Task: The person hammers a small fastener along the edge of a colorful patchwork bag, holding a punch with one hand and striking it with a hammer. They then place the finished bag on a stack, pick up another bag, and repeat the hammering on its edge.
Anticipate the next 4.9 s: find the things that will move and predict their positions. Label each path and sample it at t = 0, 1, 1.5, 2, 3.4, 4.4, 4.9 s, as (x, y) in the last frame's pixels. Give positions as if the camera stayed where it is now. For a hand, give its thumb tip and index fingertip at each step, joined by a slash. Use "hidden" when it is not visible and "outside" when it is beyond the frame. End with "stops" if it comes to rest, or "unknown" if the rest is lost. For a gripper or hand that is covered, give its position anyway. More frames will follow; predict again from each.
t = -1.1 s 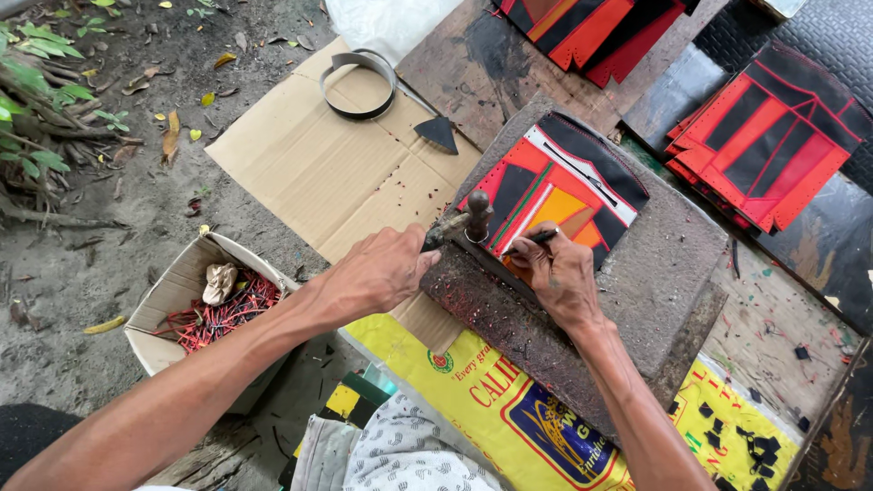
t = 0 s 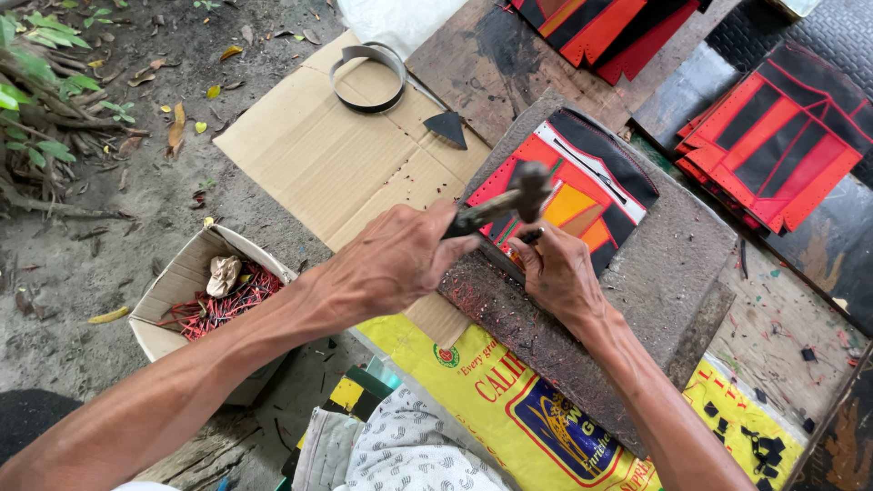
ball-peen hammer: (467, 221) (484, 224) (475, 223) (429, 211) (430, 177) (417, 155) (425, 226)
small metal punch: (528, 237) (523, 234) (522, 237) (560, 245) (533, 248) (520, 238) (513, 226)
red, orange and black patchwork bag with white stripe: (561, 199) (561, 199) (561, 199) (561, 199) (536, 180) stops
left hand: (464, 246)/(442, 238) (499, 242)/(464, 233) (482, 250)/(455, 235) (444, 223)/(413, 229) (464, 208)/(435, 193) (439, 159)/(421, 177) (430, 241)/(406, 233)
right hand: (514, 243)/(524, 235) (508, 241)/(520, 233) (510, 241)/(523, 227) (553, 235)/(540, 242) (519, 247)/(518, 246) (502, 238)/(510, 234) (498, 229)/(503, 227)

